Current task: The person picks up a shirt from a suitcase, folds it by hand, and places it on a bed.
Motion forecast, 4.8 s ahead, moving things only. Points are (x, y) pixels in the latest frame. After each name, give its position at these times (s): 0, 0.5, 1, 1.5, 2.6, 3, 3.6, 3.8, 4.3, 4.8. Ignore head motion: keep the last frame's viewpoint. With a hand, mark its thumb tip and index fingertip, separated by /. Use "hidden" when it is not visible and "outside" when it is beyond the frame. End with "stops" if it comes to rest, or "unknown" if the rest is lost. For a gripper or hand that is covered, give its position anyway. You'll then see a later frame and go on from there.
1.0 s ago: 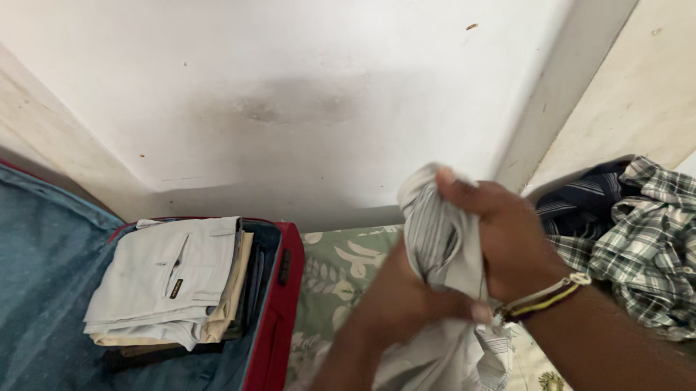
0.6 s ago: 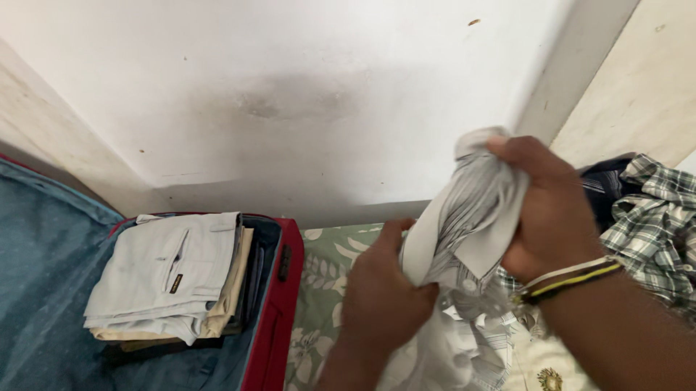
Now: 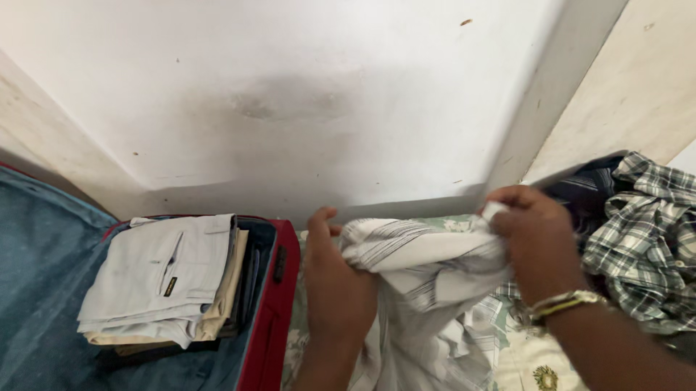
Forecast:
white and grey striped shirt: (424, 285) (428, 269) (434, 239) (432, 235) (415, 280) (420, 293) (422, 286) (437, 260) (449, 296) (429, 299)
left hand: (373, 249)/(334, 207) (436, 230)/(424, 196) (435, 304)/(405, 185) (477, 338)/(391, 209) (389, 251)/(369, 210) (388, 249)/(404, 221) (367, 240)/(396, 238) (378, 283)/(418, 278) (363, 270)/(390, 261) (390, 282)/(388, 276)
right hand: (491, 220)/(481, 208) (421, 297)/(404, 178) (420, 219)/(426, 169) (442, 218)/(452, 184) (472, 327)/(434, 235) (450, 311)/(438, 218) (436, 277)/(418, 262) (464, 222)/(437, 220) (454, 274)/(445, 251) (488, 280)/(477, 251)

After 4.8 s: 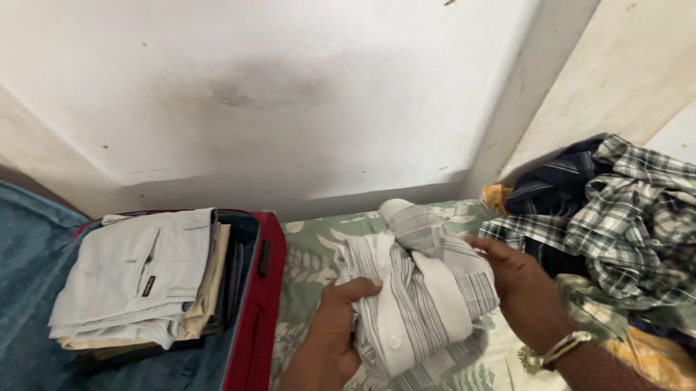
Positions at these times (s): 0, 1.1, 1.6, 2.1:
white and grey striped shirt: (419, 295) (627, 276) outside outside
left hand: (379, 281)/(376, 272) (591, 249)/(604, 252) outside/(610, 163) outside/(622, 195)
right hand: (477, 273)/(465, 243) (684, 304)/(643, 293) outside outside

